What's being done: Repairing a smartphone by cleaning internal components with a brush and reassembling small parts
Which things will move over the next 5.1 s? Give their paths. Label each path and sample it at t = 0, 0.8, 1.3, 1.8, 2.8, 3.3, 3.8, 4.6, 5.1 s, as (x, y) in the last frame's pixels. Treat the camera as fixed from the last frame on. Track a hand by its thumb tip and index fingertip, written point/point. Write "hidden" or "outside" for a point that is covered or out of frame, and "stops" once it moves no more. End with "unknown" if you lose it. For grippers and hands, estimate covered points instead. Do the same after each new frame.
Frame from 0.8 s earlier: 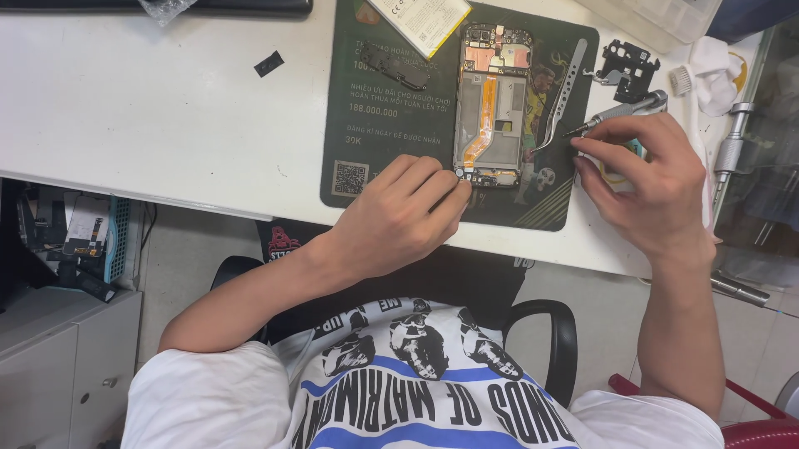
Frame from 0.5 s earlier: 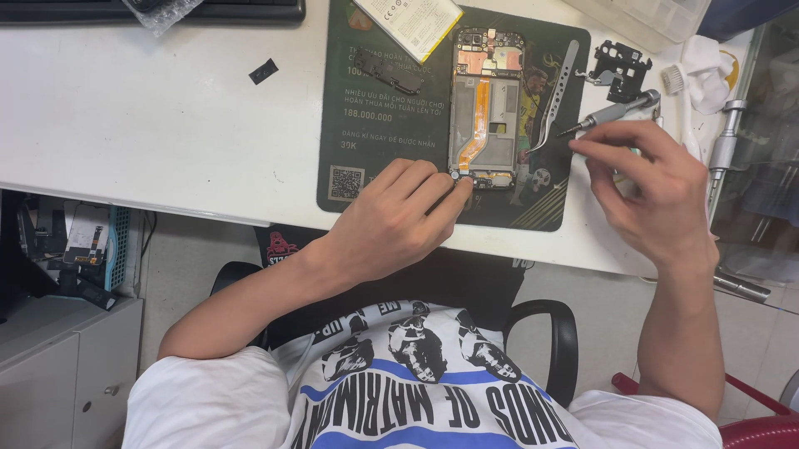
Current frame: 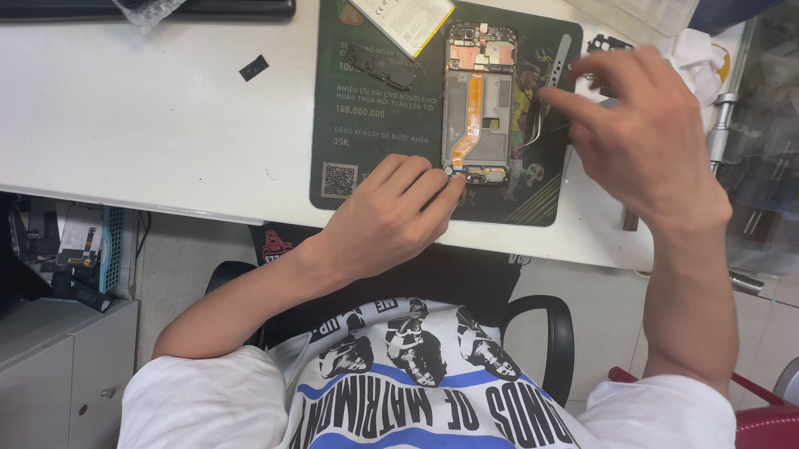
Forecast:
curved metal tweezers: (551, 85) (580, 70) stops
thin black antenna cable: hidden (551, 143) (544, 143) (537, 143) (520, 123) (505, 171) (498, 159) stops
right hand: (605, 110)/(550, 92) (561, 148)/(569, 144) (546, 147)/(553, 167) (541, 148)/(551, 145) (532, 96)/(534, 104) (517, 168)/(519, 156) (506, 150)/(518, 148) (500, 155)/(511, 151) (500, 154)/(511, 150)

